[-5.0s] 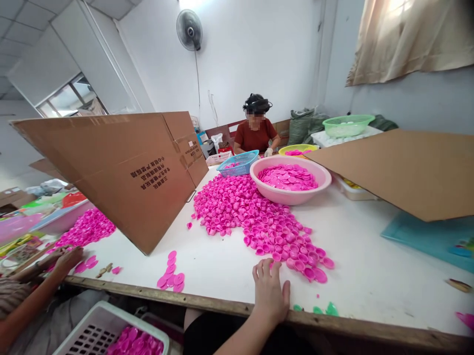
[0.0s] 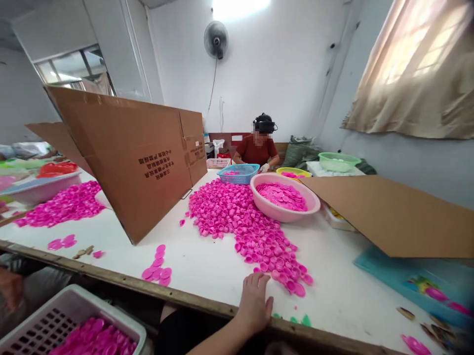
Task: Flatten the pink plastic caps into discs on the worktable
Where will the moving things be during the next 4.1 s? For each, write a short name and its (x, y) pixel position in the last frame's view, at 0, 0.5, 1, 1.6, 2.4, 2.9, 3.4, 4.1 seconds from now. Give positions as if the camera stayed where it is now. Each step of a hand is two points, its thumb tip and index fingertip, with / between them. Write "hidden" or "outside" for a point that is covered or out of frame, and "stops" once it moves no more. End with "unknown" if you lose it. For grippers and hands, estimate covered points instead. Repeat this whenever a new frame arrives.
pink plastic disc: hidden hidden hidden hidden hidden (230, 260) (241, 264) (235, 267)
left hand: (271, 304)/(272, 280) (226, 226)/(223, 222) (228, 243)/(225, 235) (181, 274)/(175, 266) (177, 261)/(176, 262) (224, 257)/(225, 255) (233, 268)/(231, 254) (238, 272)/(231, 255)

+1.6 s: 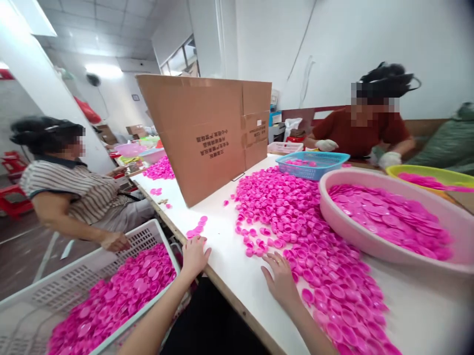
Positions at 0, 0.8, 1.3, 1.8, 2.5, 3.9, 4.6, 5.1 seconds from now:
pink plastic disc: hidden hidden (257, 262) (271, 273) (263, 271) (252, 279) hidden hidden
pink plastic disc: hidden hidden hidden hidden hidden (200, 246) (201, 246) (249, 258)
pink plastic cap: hidden hidden hidden hidden hidden hidden (265, 259) (260, 271)
left hand: (209, 248)/(207, 239) (210, 235)/(210, 235) (251, 256)/(254, 254) (261, 270)/(262, 255) (264, 279)/(263, 256) (254, 255)/(254, 263) (204, 246)/(201, 242) (246, 252)/(248, 256)
right hand: (265, 267)/(263, 258) (265, 271)/(260, 265) (266, 266)/(264, 256) (273, 269)/(272, 266) (265, 270)/(268, 264) (255, 273)/(255, 276) (266, 261)/(263, 251) (260, 279)/(263, 257)

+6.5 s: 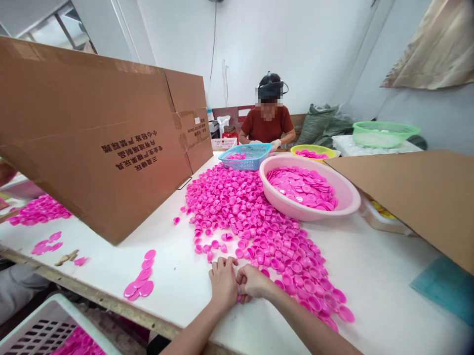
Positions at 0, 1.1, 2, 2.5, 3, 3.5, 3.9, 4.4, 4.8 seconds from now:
pink plastic disc: hidden hidden (215, 282) (223, 280) (228, 287) (229, 289) (139, 317) hidden hidden
pink plastic cap: hidden (211, 265) (225, 287) hidden hidden hidden hidden hidden hidden
pink plastic disc: hidden hidden (179, 273) (179, 273) (179, 273) (179, 273) (179, 273) (179, 274) (198, 270)
pink plastic cap: hidden hidden hidden hidden hidden hidden hidden (220, 253) (221, 283)
left hand: (236, 272)/(235, 265) (153, 286)/(151, 286) (219, 287)/(214, 275) (228, 281)/(224, 274) (224, 256)/(228, 252) (226, 255)/(228, 257) (136, 291)/(139, 292) (171, 280)/(174, 267) (197, 271)/(201, 269)
right hand: (238, 291)/(238, 284) (211, 268)/(208, 264) (234, 273)/(230, 277) (225, 279)/(226, 281) (232, 284)/(233, 286) (231, 281)/(232, 286) (215, 267)/(215, 258) (221, 254)/(220, 248) (233, 263)/(229, 266)

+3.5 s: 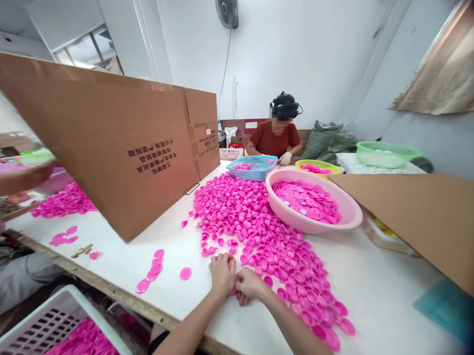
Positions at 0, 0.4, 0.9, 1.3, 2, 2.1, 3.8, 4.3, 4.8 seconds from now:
pink plastic disc: (233, 292) (151, 308) hidden hidden hidden hidden hidden hidden hidden
pink plastic disc: (186, 273) (186, 273) (186, 274) (205, 271) (226, 282) (228, 284) hidden hidden hidden
pink plastic cap: hidden hidden (227, 257) (227, 285) hidden hidden hidden hidden hidden
pink plastic disc: hidden hidden hidden (138, 291) (138, 291) (138, 291) (138, 291) (149, 290) (217, 288)
left hand: (232, 258)/(233, 261) (151, 284)/(152, 286) (179, 279)/(182, 267) (205, 271)/(208, 270) (226, 265)/(224, 274) (228, 258)/(227, 260) (153, 289)/(154, 280) (159, 281)/(151, 272) (224, 280)/(222, 261)
right hand: (236, 285)/(236, 290) (222, 268)/(222, 261) (227, 258)/(226, 252) (238, 267)/(234, 270) (229, 279)/(229, 281) (230, 279)/(230, 279) (225, 270)/(220, 265) (226, 276)/(222, 270) (231, 268)/(227, 266)

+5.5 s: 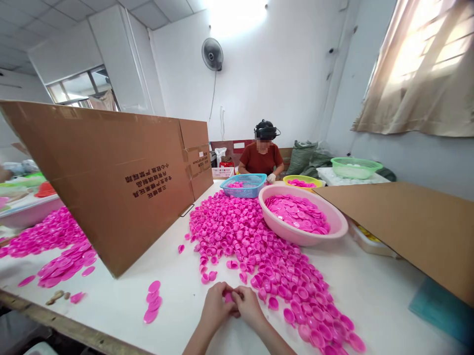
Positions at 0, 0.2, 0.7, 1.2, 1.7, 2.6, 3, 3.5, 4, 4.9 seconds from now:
pink plastic disc: (228, 297) (227, 295) (228, 302) (226, 304) (226, 300) outside hidden hidden hidden hidden
pink plastic disc: hidden hidden hidden hidden hidden (144, 321) (154, 306) (200, 297) (209, 306) (231, 300)
pink plastic cap: hidden hidden hidden hidden hidden hidden (207, 289) (227, 302) (230, 296) hidden
pink plastic disc: hidden hidden hidden hidden hidden (143, 310) (143, 310) (184, 294) (193, 290) (193, 290)
left hand: (231, 304)/(233, 296) (231, 304)/(230, 294) (226, 279)/(228, 287) (223, 284)/(225, 294) (223, 276)/(225, 278) (119, 327)/(120, 331) (156, 316)/(152, 309) (193, 293)/(198, 296) (217, 298)/(219, 300) (228, 291)/(224, 285)
right hand: (232, 292)/(231, 297) (231, 291)/(231, 297) (229, 293)/(231, 299) (229, 297)/(229, 304) (231, 299)/(232, 297) (202, 291)/(199, 283) (208, 289)/(204, 279) (229, 297)/(222, 295) (231, 295)/(228, 287) (229, 296)/(231, 293)

